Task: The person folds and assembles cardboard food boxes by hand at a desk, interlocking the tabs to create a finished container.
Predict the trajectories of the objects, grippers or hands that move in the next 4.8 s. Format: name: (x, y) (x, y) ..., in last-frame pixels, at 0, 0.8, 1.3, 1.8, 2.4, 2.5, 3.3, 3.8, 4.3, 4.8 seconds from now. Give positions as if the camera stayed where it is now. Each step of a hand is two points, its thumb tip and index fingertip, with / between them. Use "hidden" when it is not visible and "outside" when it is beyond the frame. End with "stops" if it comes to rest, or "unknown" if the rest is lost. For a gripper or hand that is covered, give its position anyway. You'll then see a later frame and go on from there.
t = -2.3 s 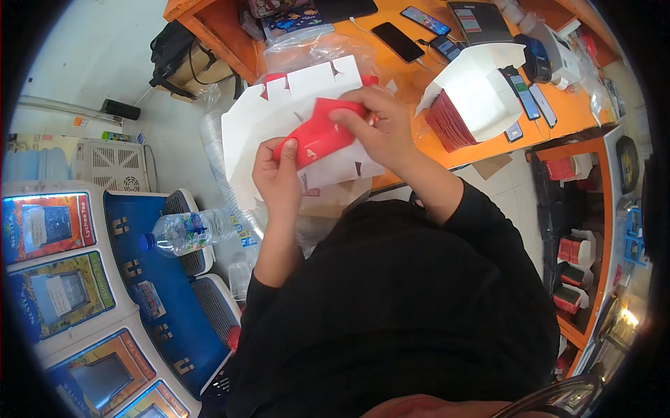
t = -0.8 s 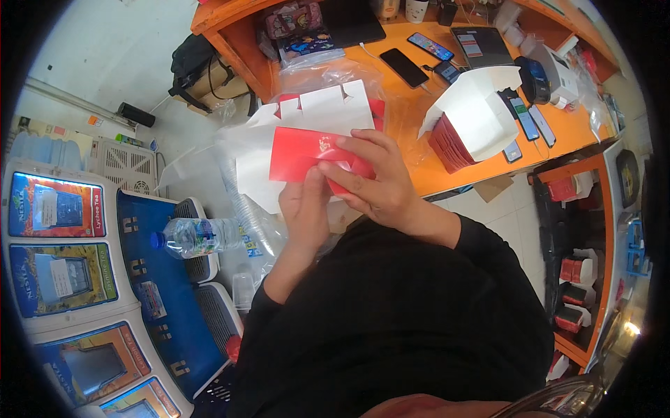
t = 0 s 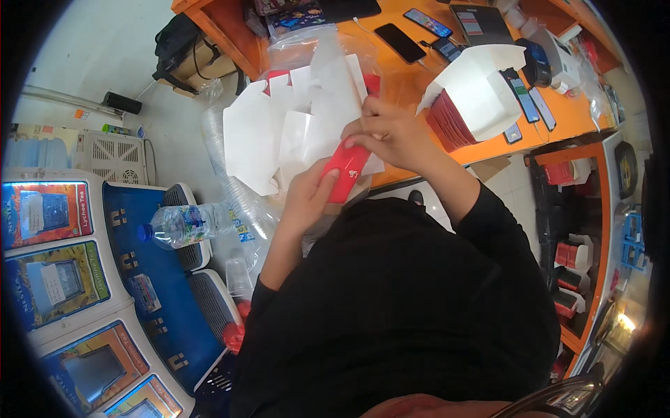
red and white cardboard food box: (327, 141) (329, 146) (334, 146) (350, 186) (352, 175) (353, 182) (340, 176) (365, 197) (366, 195) (397, 146)
left hand: (334, 171)/(338, 162) (332, 162)/(341, 157) (336, 158)/(346, 158) (358, 202)/(366, 203) (364, 208)/(365, 201) (365, 208)/(369, 198) (294, 160)/(281, 140) (309, 189)/(307, 186) (315, 186)/(315, 191) (358, 231)/(307, 121)
right hand: (356, 141)/(347, 137) (350, 146)/(348, 147) (354, 149)/(350, 148) (380, 177)/(384, 171) (383, 171)/(381, 151) (377, 176)/(365, 154) (393, 184)/(390, 133) (398, 205)/(406, 146) (406, 194)/(409, 148) (464, 144)/(440, 114)

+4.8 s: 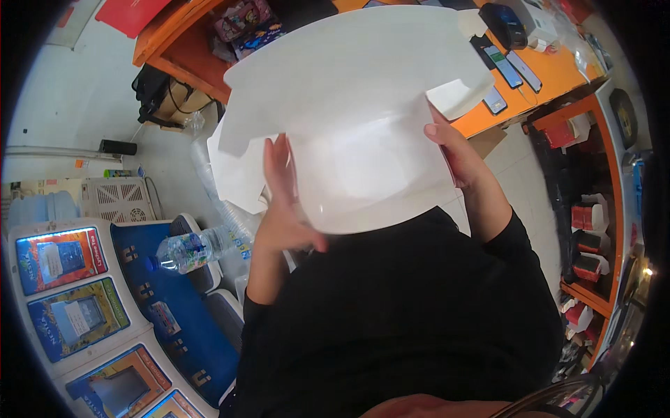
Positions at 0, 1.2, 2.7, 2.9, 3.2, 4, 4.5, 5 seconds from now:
red and white cardboard food box: (356, 146) (514, 70) (444, 73) (439, 73) (440, 73) (447, 74) stops
red and white cardboard food box: (241, 178) (241, 178) (241, 178) (241, 178) (241, 178) (295, 133) (269, 152) (256, 158)
left hand: (332, 236)/(269, 141) (440, 135)/(437, 101) (425, 128)/(429, 129) (431, 130)/(433, 131) (439, 130)/(439, 118) (296, 173)/(299, 169) (291, 164)/(296, 163) (295, 195)/(309, 195)
right hand: (425, 128)/(401, 102) (488, 100)/(485, 93) (437, 94)/(439, 89) (470, 53)/(471, 61) (468, 53)/(467, 67) (431, 116)/(419, 115) (318, 148)/(315, 138) (334, 92)/(342, 68)

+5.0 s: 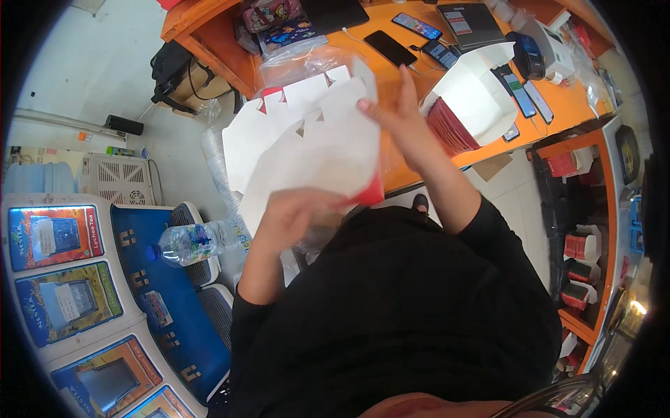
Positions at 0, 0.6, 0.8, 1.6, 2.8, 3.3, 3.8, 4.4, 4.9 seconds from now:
red and white cardboard food box: (319, 162) (298, 154) (301, 165) (338, 174) (351, 199) (359, 204) (370, 187) (394, 140) (468, 92)
left hand: (318, 199)/(332, 201) (293, 156)/(301, 135) (314, 168)/(326, 152) (341, 200)/(346, 193) (293, 190)/(289, 190) (324, 201)/(318, 201) (317, 187)/(323, 180) (365, 244)/(320, 141) (452, 188)/(387, 86)
right hand: (370, 102)/(378, 79) (371, 227)/(348, 190) (345, 198)/(333, 164) (367, 178)/(359, 175) (395, 204)/(390, 154) (394, 203)/(391, 161) (417, 178)/(406, 149) (493, 173)/(446, 110) (532, 148)/(527, 84)

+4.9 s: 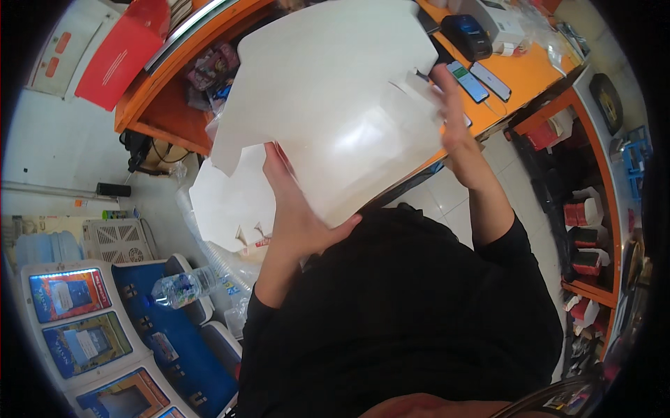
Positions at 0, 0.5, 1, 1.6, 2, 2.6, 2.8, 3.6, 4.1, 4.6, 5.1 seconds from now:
red and white cardboard food box: (345, 120) (487, 76) (400, 89) (398, 99) stops
red and white cardboard food box: (230, 204) (230, 204) (230, 204) (230, 204) (257, 165) (225, 198) (216, 216) (171, 232) (160, 253) (198, 240) (214, 250)
left hand: (360, 215)/(273, 142) (398, 166)/(385, 129) (392, 161)/(389, 152) (386, 157)/(387, 152) (305, 219)/(306, 196) (257, 209)/(262, 208) (256, 210)/(263, 210) (239, 242)/(238, 212) (234, 218)/(243, 205) (265, 234)/(274, 229) (289, 240)/(292, 239)
right hand: (427, 155)/(425, 79) (463, 111)/(459, 104) (392, 134)/(395, 133) (372, 148)/(385, 147) (376, 184)/(366, 166) (295, 194)/(287, 180) (276, 199)/(271, 193) (262, 176)/(248, 159) (264, 240)/(243, 219) (281, 194)/(265, 178) (295, 231)/(292, 231)

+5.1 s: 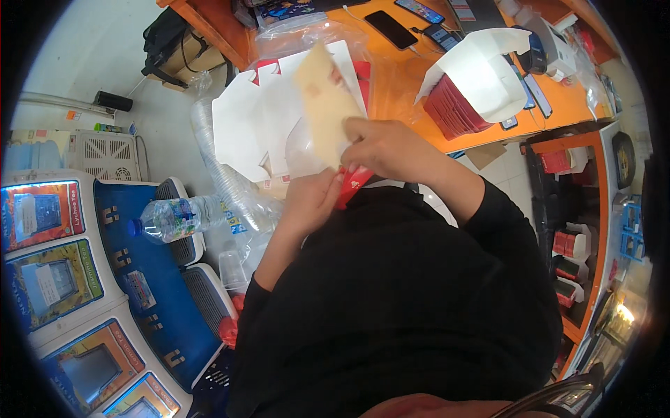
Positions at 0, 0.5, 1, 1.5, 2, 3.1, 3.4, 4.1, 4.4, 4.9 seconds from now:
red and white cardboard food box: (327, 141) (316, 145) (354, 174) (355, 185) (363, 181) (364, 123) (427, 103) (568, 81) (502, 56) (482, 69)
left hand: (338, 177)/(337, 178) (330, 161)/(325, 143) (290, 167)/(293, 164) (306, 184)/(303, 167) (310, 177)/(311, 174) (345, 218)/(273, 117) (389, 199)/(313, 87) (462, 132)/(468, 96) (451, 129)/(455, 115) (450, 125)/(458, 119)
right hand: (356, 167)/(353, 166) (359, 153)/(364, 107) (391, 180)/(395, 128) (391, 198)/(395, 140) (399, 175)/(401, 134) (469, 181)/(424, 95) (499, 188)/(475, 89) (553, 100)/(547, 91) (481, 97)/(477, 96) (462, 106)/(459, 106)

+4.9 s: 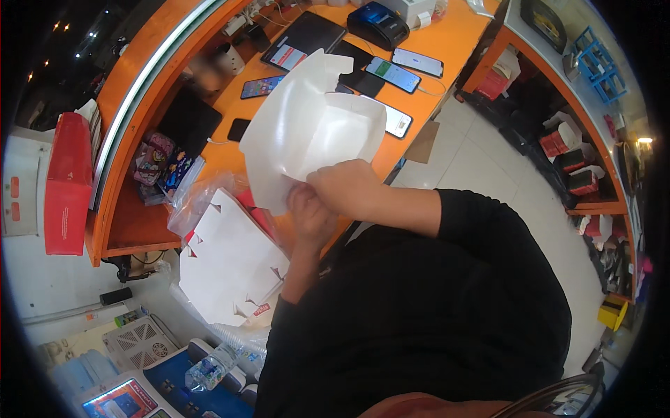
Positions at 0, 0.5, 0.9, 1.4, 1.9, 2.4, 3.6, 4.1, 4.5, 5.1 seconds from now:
red and white cardboard food box: (319, 131) (316, 139) (324, 145) stops
red and white cardboard food box: (230, 259) (230, 259) (227, 262) (220, 282) (224, 310) (224, 304) (206, 324) (208, 315) (235, 301) (228, 302)
left hand: (334, 201)/(333, 196) (324, 217)/(315, 207) (272, 293)/(266, 278) (242, 283)/(244, 281) (242, 299)/(246, 297) (250, 326)/(254, 319) (233, 305)/(242, 295) (233, 311)/(240, 296) (256, 302)/(261, 293) (257, 300)/(261, 296)
right hand: (323, 189)/(324, 186) (310, 224)/(299, 199) (318, 266)/(307, 262) (275, 274)/(264, 265) (245, 298)/(241, 297) (227, 227)/(221, 220) (248, 307)/(230, 299) (250, 296)/(226, 288) (253, 279)/(242, 279) (262, 294)/(250, 293)

